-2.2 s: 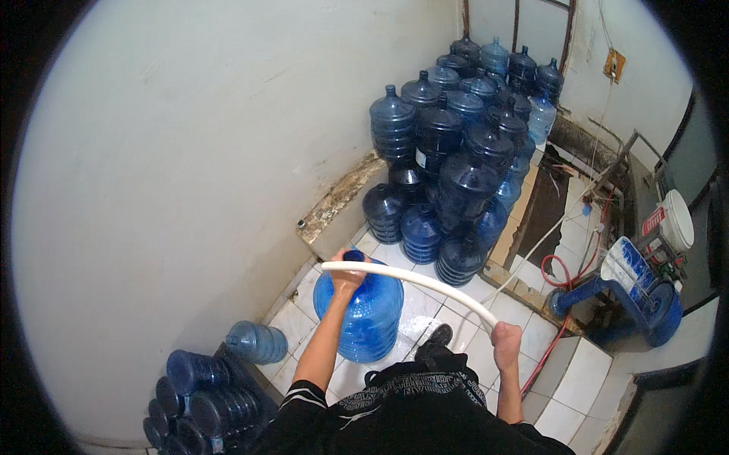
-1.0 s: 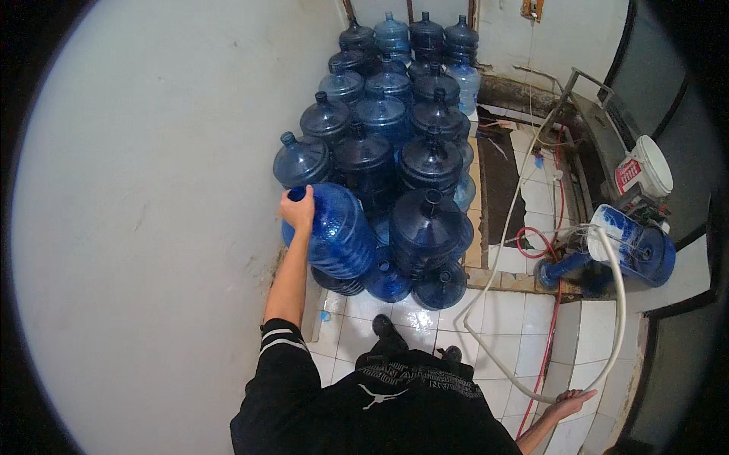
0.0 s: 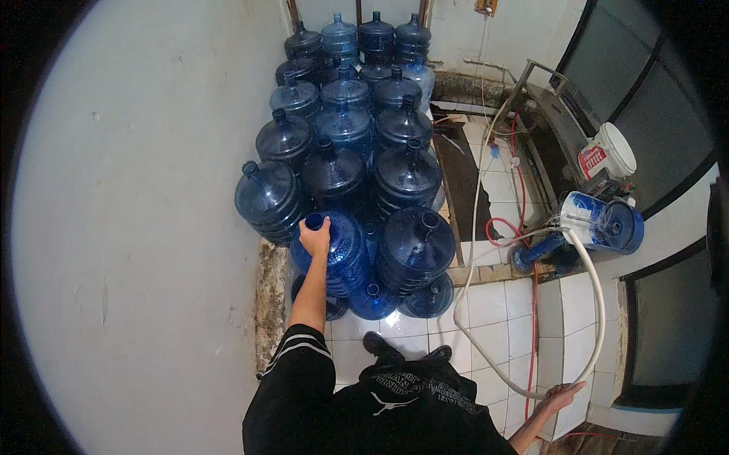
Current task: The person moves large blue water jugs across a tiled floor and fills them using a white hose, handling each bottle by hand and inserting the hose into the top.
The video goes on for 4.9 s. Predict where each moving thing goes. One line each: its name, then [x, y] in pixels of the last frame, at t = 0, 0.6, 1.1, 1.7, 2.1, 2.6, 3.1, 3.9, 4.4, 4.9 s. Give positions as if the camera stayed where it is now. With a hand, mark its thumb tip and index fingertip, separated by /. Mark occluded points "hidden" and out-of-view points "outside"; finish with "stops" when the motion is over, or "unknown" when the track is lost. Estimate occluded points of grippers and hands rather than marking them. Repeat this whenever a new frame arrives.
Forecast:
light blue water jug: outside outside outside outside outside outside outside outside outside [387, 447]
white hose: [599, 339] [586, 330] [546, 301] [436, 374] [404, 448] [370, 443] [396, 423] [407, 434] [468, 414] [483, 400]
left hand: [328, 218]/[308, 219] [332, 248]/[308, 238] [352, 384]/[346, 392] outside outside outside outside outside outside [378, 444]/[362, 452]
right hand: [586, 382]/[566, 392] [579, 374]/[562, 386] [567, 337]/[557, 353] [485, 362]/[495, 368] [434, 442]/[449, 434] [404, 445]/[417, 445] [426, 433]/[431, 432] [450, 437]/[460, 436] [508, 417]/[513, 418] [522, 406]/[524, 405]

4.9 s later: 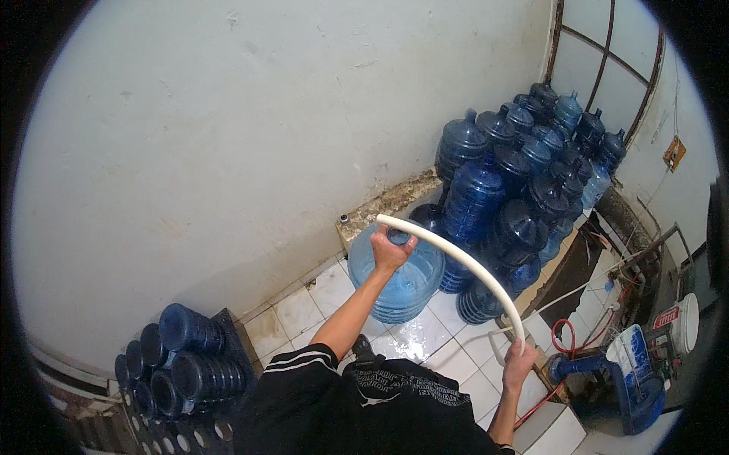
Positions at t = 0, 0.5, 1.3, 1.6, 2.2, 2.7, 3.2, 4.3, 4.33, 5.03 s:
light blue water jug: [398, 271] [400, 263] [390, 228] [381, 215] [403, 233] [415, 236] [429, 187] [434, 148] [434, 149] [434, 158]
white hose: [499, 292] [502, 281] [515, 266] [523, 295] [510, 301] [497, 298] [510, 264] [506, 273] [506, 273] [516, 296]
left hand: [413, 236]/[400, 228] [407, 210]/[395, 207] [305, 190]/[306, 192] [296, 181]/[296, 185] [351, 176]/[342, 178] [416, 186]/[401, 182] [428, 146]/[420, 143] [439, 124]/[428, 120] [440, 125]/[429, 121] [431, 156]/[416, 143]
right hand: [516, 338]/[510, 355] [516, 333]/[507, 353] [524, 315]/[511, 334] [525, 349]/[510, 366] [518, 351]/[503, 367] [506, 336]/[496, 354] [514, 302]/[504, 320] [500, 301]/[483, 314] [500, 301]/[484, 313] [505, 328]/[487, 340]

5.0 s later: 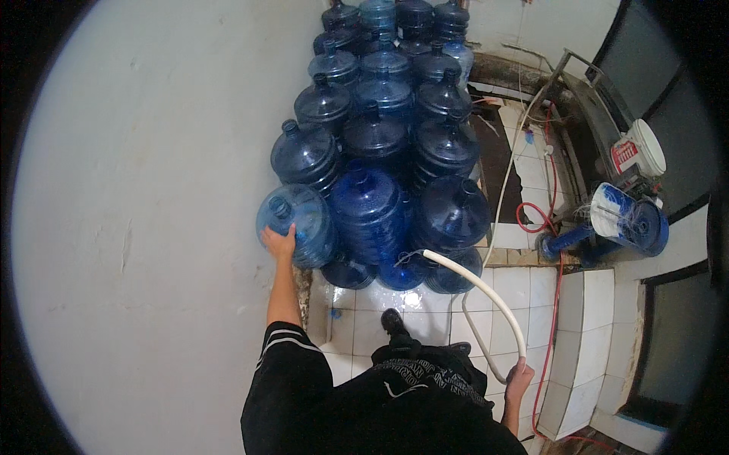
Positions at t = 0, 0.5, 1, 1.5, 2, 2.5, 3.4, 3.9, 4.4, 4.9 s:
white hose: [508, 313] [561, 334] [652, 322] [657, 229] [654, 153] [646, 132] [625, 131] [631, 130] [620, 144] [620, 147]
left hand: [292, 227]/[264, 226] [368, 305]/[360, 302] [444, 301]/[431, 310] [532, 270]/[521, 261] [597, 216]/[593, 203] [591, 199]/[586, 179] [500, 108]/[493, 105] [518, 92]/[512, 91] [547, 72]/[544, 72] [551, 71]/[548, 73]
right hand: [523, 358]/[515, 376] [562, 373]/[549, 387] [639, 349]/[628, 352] [666, 229]/[661, 225] [670, 139]/[667, 137] [668, 107]/[664, 108] [642, 106]/[643, 110] [629, 130]/[630, 134] [618, 145]/[618, 148] [614, 146]/[623, 151]

